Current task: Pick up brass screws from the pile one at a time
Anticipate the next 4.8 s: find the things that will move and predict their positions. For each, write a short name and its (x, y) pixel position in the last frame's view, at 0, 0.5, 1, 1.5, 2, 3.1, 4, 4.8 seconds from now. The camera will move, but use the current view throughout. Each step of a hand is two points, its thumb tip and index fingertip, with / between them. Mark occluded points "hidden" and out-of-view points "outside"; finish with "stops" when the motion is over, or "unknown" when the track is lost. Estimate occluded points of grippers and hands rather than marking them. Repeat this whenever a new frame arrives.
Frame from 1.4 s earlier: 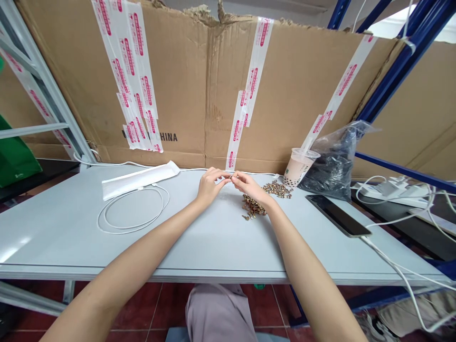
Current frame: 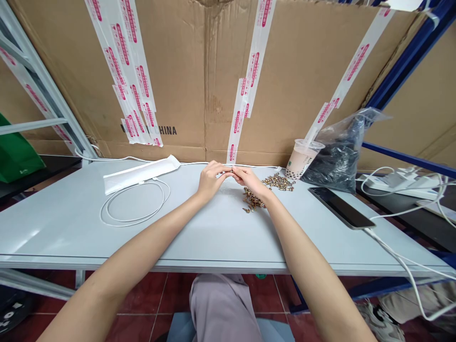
left hand: (233, 173)/(234, 171) (233, 173)/(233, 172) (233, 173)/(233, 173) (229, 176)/(230, 164) (226, 171)/(231, 158) (224, 173)/(229, 167) (225, 171)/(229, 166) (226, 173)/(235, 165)
right hand: (233, 165)/(240, 178) (233, 164)/(238, 178) (233, 167)/(239, 180) (240, 173)/(243, 182) (232, 166)/(223, 175) (231, 170)/(223, 177) stops

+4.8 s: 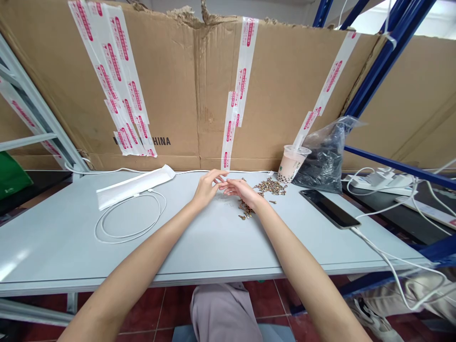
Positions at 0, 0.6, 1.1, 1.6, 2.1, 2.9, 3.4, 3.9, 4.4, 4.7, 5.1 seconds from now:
small brass screw: hidden hidden hidden hidden (238, 206) (236, 184) (234, 185) stops
left hand: (220, 182)/(229, 174) (221, 184)/(231, 172) (223, 183)/(232, 172) (223, 184)/(228, 173) (225, 207)/(227, 202) (230, 186)/(229, 187) (231, 184)/(230, 186) (230, 183)/(229, 184) (231, 185)/(231, 183) stops
right hand: (226, 179)/(219, 185) (225, 181)/(221, 188) (226, 180)/(222, 187) (227, 185)/(223, 190) (240, 209)/(237, 208) (239, 185)/(235, 182) (237, 186)/(234, 184) stops

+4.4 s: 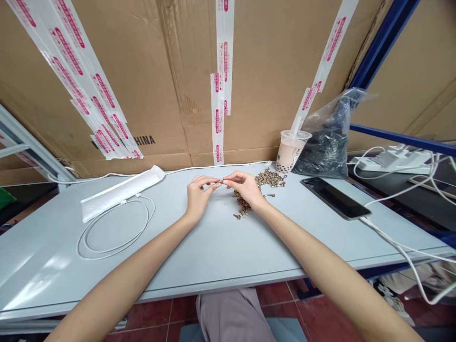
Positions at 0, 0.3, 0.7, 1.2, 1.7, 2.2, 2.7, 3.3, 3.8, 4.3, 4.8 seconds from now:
right hand: (223, 182)/(225, 181) (223, 182)/(226, 182) (224, 184)/(224, 182) (224, 181)/(225, 180) (226, 180)/(228, 179) (224, 182)/(224, 181) (225, 181)/(229, 194) (226, 183)/(232, 197) (225, 182)/(232, 195) (224, 186)/(228, 193) (225, 184)/(233, 194)

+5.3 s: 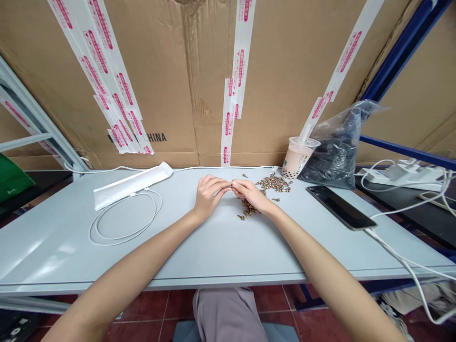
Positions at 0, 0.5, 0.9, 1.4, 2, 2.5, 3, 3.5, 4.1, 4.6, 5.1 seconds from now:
small brass screw: hidden hidden hidden hidden hidden hidden (238, 182) (232, 181) (230, 183) stops
left hand: (230, 188)/(232, 185) (230, 189)/(231, 187) (231, 190)/(231, 188) (230, 190)/(229, 177) (230, 206)/(232, 200) (231, 203)/(229, 202) (227, 183)/(228, 182) (229, 184)/(231, 182) (229, 185)/(229, 183) (230, 190)/(229, 188) (229, 189)/(230, 187)
right hand: (234, 181)/(241, 193) (233, 182)/(241, 194) (232, 184)/(240, 195) (237, 182)/(236, 184) (252, 185)/(250, 185) (253, 186)/(251, 186) (239, 181)/(238, 178) (234, 183)/(237, 185) (234, 183)/(233, 186) (230, 186)/(232, 189) (231, 185)/(233, 193)

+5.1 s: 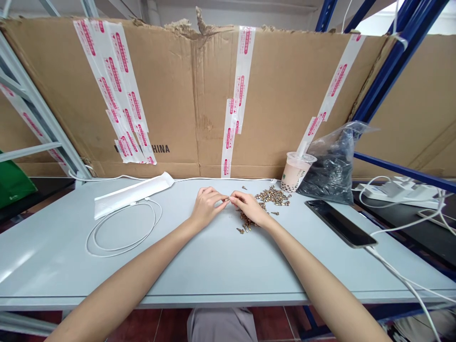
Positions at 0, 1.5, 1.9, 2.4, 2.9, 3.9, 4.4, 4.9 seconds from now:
left hand: (229, 201)/(230, 199) (229, 204)/(229, 203) (229, 204)/(230, 203) (230, 204)/(231, 203) (231, 203)/(231, 201) (231, 203)/(231, 201) (228, 203)/(230, 193) (224, 214)/(224, 208)
right hand: (231, 198)/(233, 205) (230, 199)/(236, 212) (230, 199)/(236, 211) (230, 198)/(237, 210) (231, 198)/(237, 210) (231, 196)/(237, 208) (236, 198)/(237, 200) (244, 199)/(244, 198)

